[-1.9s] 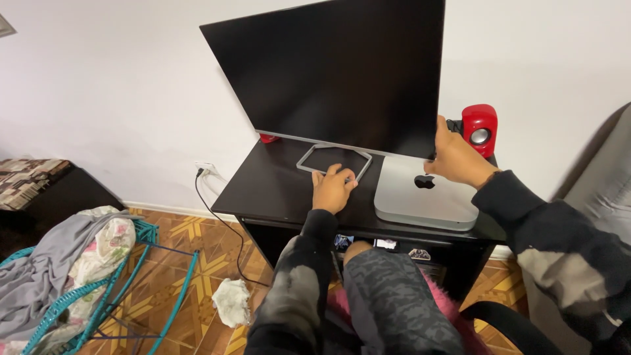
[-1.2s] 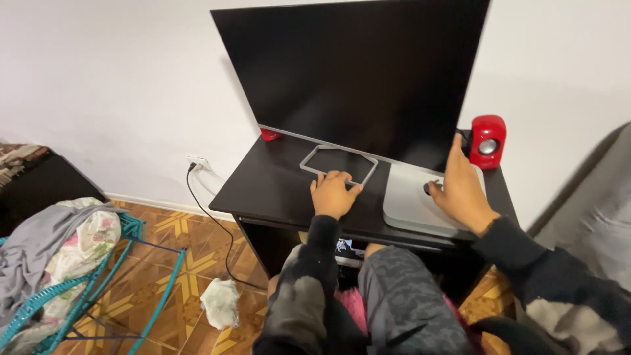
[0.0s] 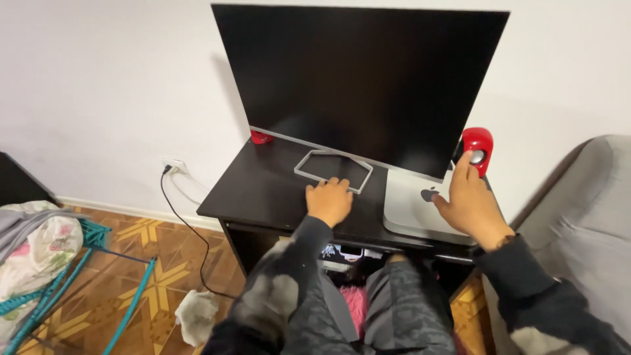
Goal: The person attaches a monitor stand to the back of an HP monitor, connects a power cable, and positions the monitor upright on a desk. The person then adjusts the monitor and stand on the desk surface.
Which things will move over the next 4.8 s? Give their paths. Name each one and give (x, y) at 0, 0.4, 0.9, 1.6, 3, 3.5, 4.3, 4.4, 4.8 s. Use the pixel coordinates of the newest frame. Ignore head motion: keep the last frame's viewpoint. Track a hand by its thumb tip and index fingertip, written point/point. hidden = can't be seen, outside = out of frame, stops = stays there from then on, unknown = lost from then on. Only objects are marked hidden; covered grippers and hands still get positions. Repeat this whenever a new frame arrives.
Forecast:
black monitor with silver stand: (355, 94) (345, 92) (341, 87) (346, 84) (359, 91) (361, 88) (365, 81) stops
left hand: (349, 193)/(345, 185) (334, 187)/(331, 174) (336, 188)/(333, 178) (333, 188)/(334, 177) (317, 179)/(304, 165) (320, 176)/(297, 165) (333, 169)/(313, 157) stops
right hand: (434, 200)/(469, 154) (393, 116)/(401, 49) (386, 82)/(400, 9) (387, 66)/outside (358, 196)/(363, 186) (363, 189)/(364, 186) (380, 173)/(376, 172) (380, 172)/(376, 171) (380, 170)/(377, 167)

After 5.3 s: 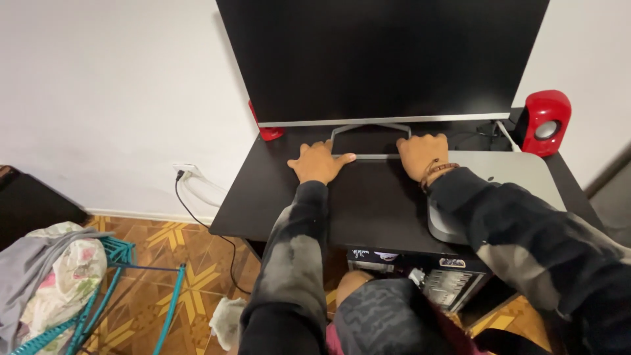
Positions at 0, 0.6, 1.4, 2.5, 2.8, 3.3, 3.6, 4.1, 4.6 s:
black monitor with silver stand: (380, 53) (352, 52) (341, 79) stops
left hand: (353, 153)/(330, 144) (344, 154)/(324, 148) (328, 196)/(322, 177) (314, 217)/(308, 203) (317, 213)/(309, 202) (315, 211)/(310, 206) (318, 224)/(311, 211) (319, 230)/(312, 215) (319, 250)/(311, 218)
right hand: (411, 151)/(408, 152) (400, 163)/(404, 141) (511, 264)/(552, 214) (529, 238)/(563, 220) (532, 250)/(582, 225) (533, 250)/(583, 224) (535, 260)/(586, 227) (535, 257)/(586, 224) (530, 318)/(578, 270)

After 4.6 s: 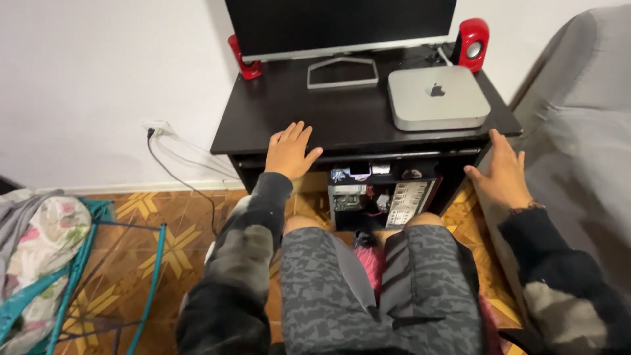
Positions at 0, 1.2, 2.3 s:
left hand: (320, 148)/(309, 127) (235, 217)/(238, 191) (270, 183)/(281, 164)
right hand: (468, 168)/(495, 131) (389, 190)/(384, 170) (463, 169)/(454, 146)

